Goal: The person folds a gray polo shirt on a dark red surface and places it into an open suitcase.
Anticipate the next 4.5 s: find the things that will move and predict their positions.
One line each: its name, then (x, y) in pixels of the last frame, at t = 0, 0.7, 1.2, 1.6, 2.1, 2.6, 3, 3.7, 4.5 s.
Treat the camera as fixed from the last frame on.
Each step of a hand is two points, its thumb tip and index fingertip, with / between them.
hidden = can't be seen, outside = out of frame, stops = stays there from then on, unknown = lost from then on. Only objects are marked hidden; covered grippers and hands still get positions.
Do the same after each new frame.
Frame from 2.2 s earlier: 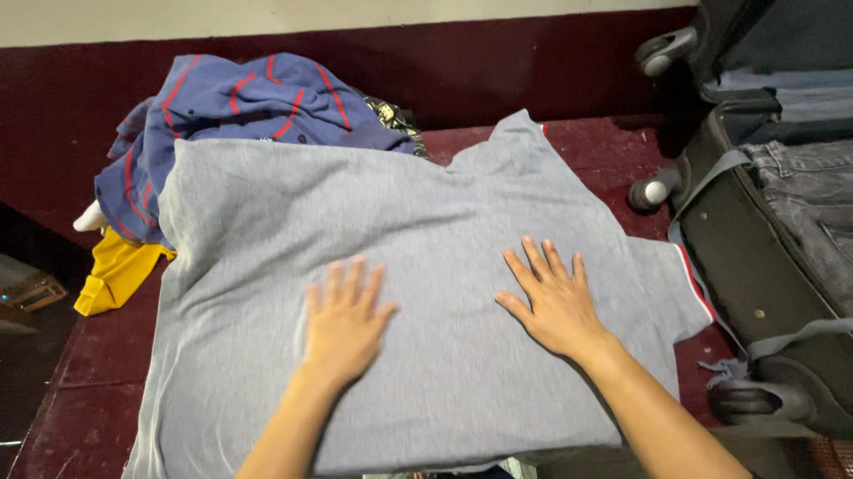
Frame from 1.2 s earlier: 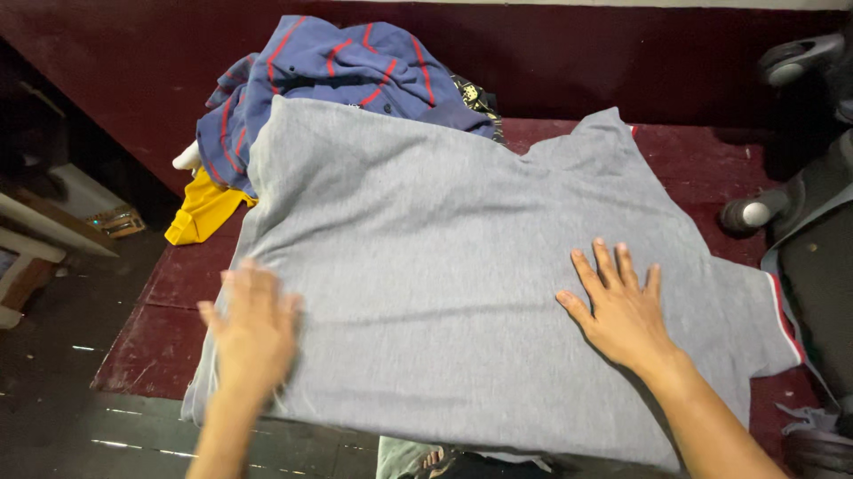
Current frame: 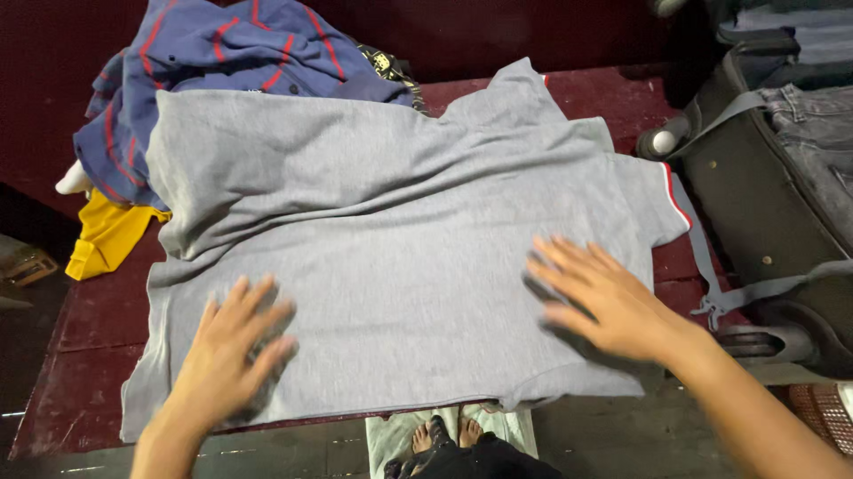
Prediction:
gray polo shirt with red trim: (393, 253) (396, 271) (388, 230) (385, 230) (386, 227) (396, 227) (383, 225) stops
left hand: (285, 349)/(283, 310) (198, 433)/(202, 423) (205, 255)/(204, 250) (217, 274)/(212, 266) (195, 267)/(177, 251) (480, 330)/(502, 319) (507, 331)/(515, 277) (494, 175)/(474, 159) (483, 187)/(467, 120)
right hand: (551, 317)/(534, 264) (613, 404)/(587, 383) (598, 225)/(586, 231) (631, 255)/(630, 243) (611, 264)/(633, 217) (608, 348)/(577, 322) (581, 227)/(577, 227) (568, 147)/(560, 149) (586, 175)/(581, 150)

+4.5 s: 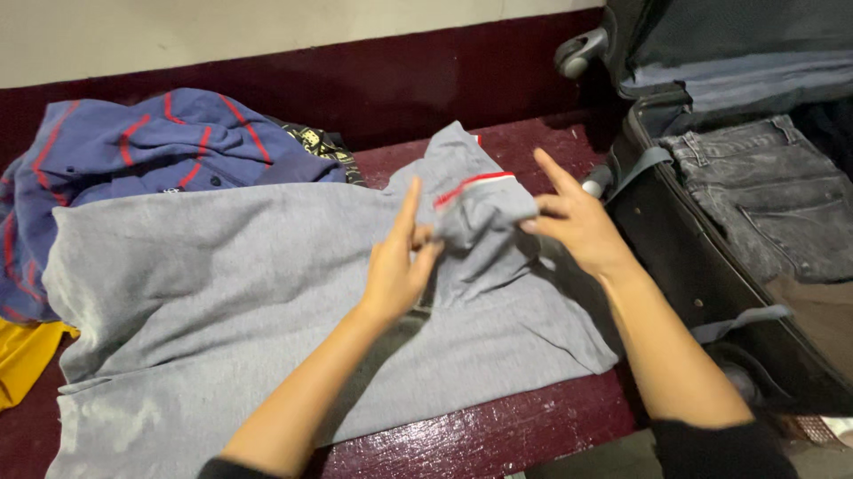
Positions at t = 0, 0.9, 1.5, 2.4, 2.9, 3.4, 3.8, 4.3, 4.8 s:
gray polo shirt with red trim: (340, 299) (346, 299) (351, 296) (350, 302) (350, 339) (359, 328) (367, 328) (415, 305) (409, 325)
left hand: (433, 251)/(407, 190) (466, 387)/(466, 321) (381, 375)/(372, 316) (279, 373)/(250, 325) (250, 434)/(218, 380) (401, 274)/(400, 247) (445, 159)/(435, 148) (521, 211)/(527, 181) (518, 289)/(534, 263)
right hand: (528, 226)/(519, 203) (573, 294)/(572, 258) (602, 345)/(616, 339) (544, 328)/(554, 277) (551, 373)/(557, 313) (581, 260)/(578, 247) (576, 240)/(566, 234) (572, 257)/(565, 242) (605, 233)/(591, 229)

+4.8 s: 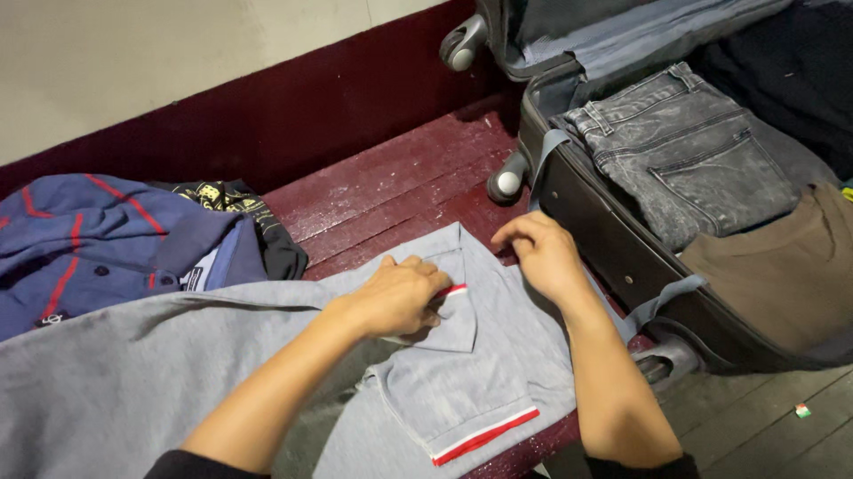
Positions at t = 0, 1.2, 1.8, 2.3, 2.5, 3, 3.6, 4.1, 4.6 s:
gray polo shirt with red trim: (320, 392) (297, 437) (290, 465) (293, 460) (290, 451) (305, 452) (296, 456) (291, 455) (312, 447)
left hand: (433, 323)/(447, 289) (472, 460)/(484, 426) (476, 414)/(469, 368) (404, 358)/(384, 300) (393, 362)/(371, 312) (206, 411)/(220, 366) outside outside outside
right hand: (515, 240)/(499, 239) (507, 263)/(489, 244) (498, 384)/(483, 363) (474, 313)/(470, 293) (466, 319)/(474, 280) (437, 374)/(435, 317) (441, 359)/(436, 303) stops

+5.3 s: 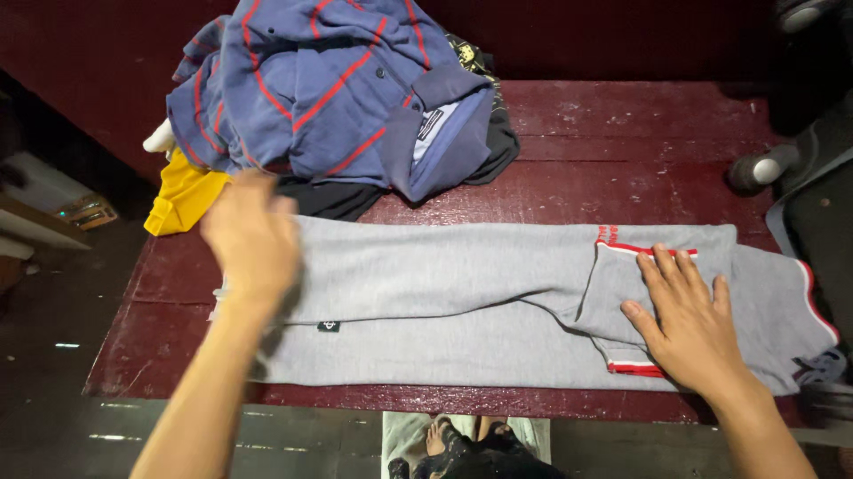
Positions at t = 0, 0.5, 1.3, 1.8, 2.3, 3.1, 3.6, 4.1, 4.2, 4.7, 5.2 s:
gray polo shirt with red trim: (500, 306) (504, 305) (501, 307) (498, 308) (485, 307) (482, 310) (491, 314) stops
left hand: (290, 211)/(270, 185) (281, 246)/(274, 219) (312, 238)/(307, 220) (313, 227)/(302, 208) (370, 328)/(373, 309) (341, 280)/(315, 234) (310, 327)/(316, 300) (348, 309)/(338, 280) (409, 307)/(402, 262) (296, 266)/(259, 228) (296, 293)/(264, 256)
right hand: (626, 306)/(648, 256) (626, 306)/(641, 260) (622, 300)/(638, 257) (614, 306)/(630, 261) (566, 320)/(567, 307) (508, 341)/(499, 288) (519, 323)/(516, 305) (482, 353)/(482, 309) (459, 372)/(448, 314) (453, 366)/(442, 311) (454, 366)/(445, 311)

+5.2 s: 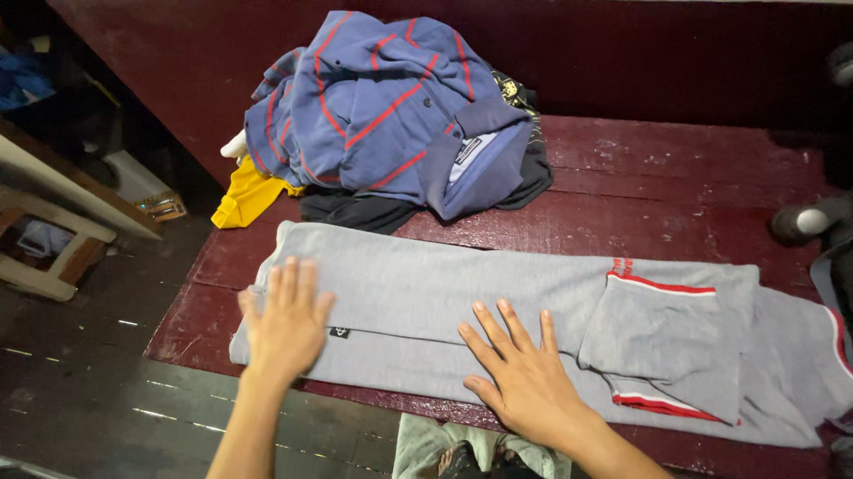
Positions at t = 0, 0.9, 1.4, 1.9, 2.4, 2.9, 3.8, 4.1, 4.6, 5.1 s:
gray polo shirt with red trim: (507, 330) (507, 330) (507, 330) (507, 330) (507, 330) (496, 331) (590, 344) (586, 349) (536, 331) (536, 326)
left hand: (332, 295)/(308, 259) (371, 300)/(351, 263) (462, 314)/(436, 261) (333, 268)/(305, 236) (364, 279)/(353, 242) (281, 281)/(257, 271) (416, 296)/(395, 276) (420, 308)/(402, 276) (391, 255)/(396, 220) (576, 294)/(581, 245)
right hand: (469, 381)/(464, 326) (587, 357)/(603, 295) (592, 335)/(626, 286) (596, 337)/(628, 286) (593, 337)/(627, 286) (589, 328)/(617, 279) (542, 320)/(541, 296) (551, 331)/(575, 290) (445, 301)/(432, 278) (601, 318)/(581, 298)

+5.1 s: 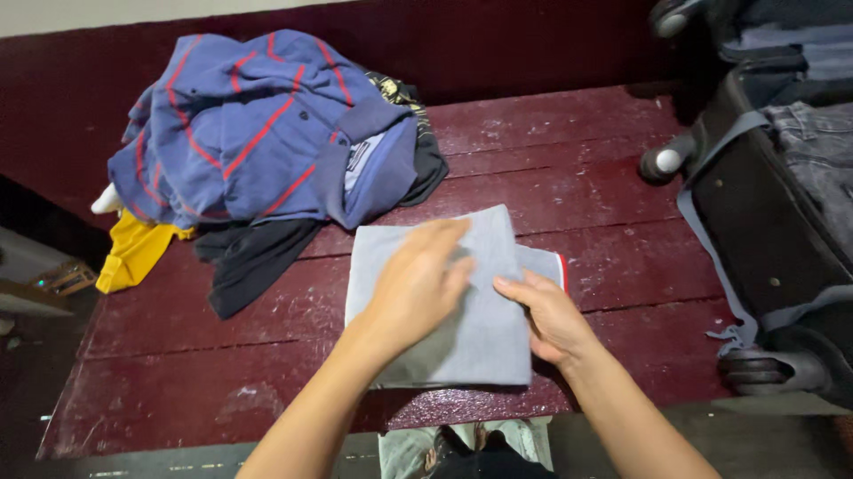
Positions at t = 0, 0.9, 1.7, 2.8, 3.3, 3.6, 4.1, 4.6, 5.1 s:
gray polo shirt with red trim: (443, 303) (501, 307) (496, 306) (483, 320) (485, 322) (482, 320) (492, 323) (484, 292) (484, 298)
left hand: (469, 265)/(465, 218) (440, 292)/(435, 278) (477, 410)/(496, 375) (416, 403)/(405, 305) (462, 335)/(456, 284) (447, 270)/(441, 252) (452, 206)/(434, 220) (430, 200)/(425, 191) (413, 194)/(425, 207)
right hand: (504, 282)/(487, 268) (600, 296)/(600, 263) (598, 185)/(567, 193) (538, 315)/(553, 284) (460, 432)/(449, 371) (496, 298)/(491, 279) (497, 201)/(516, 223) (517, 202)/(524, 197) (550, 196)/(535, 194)

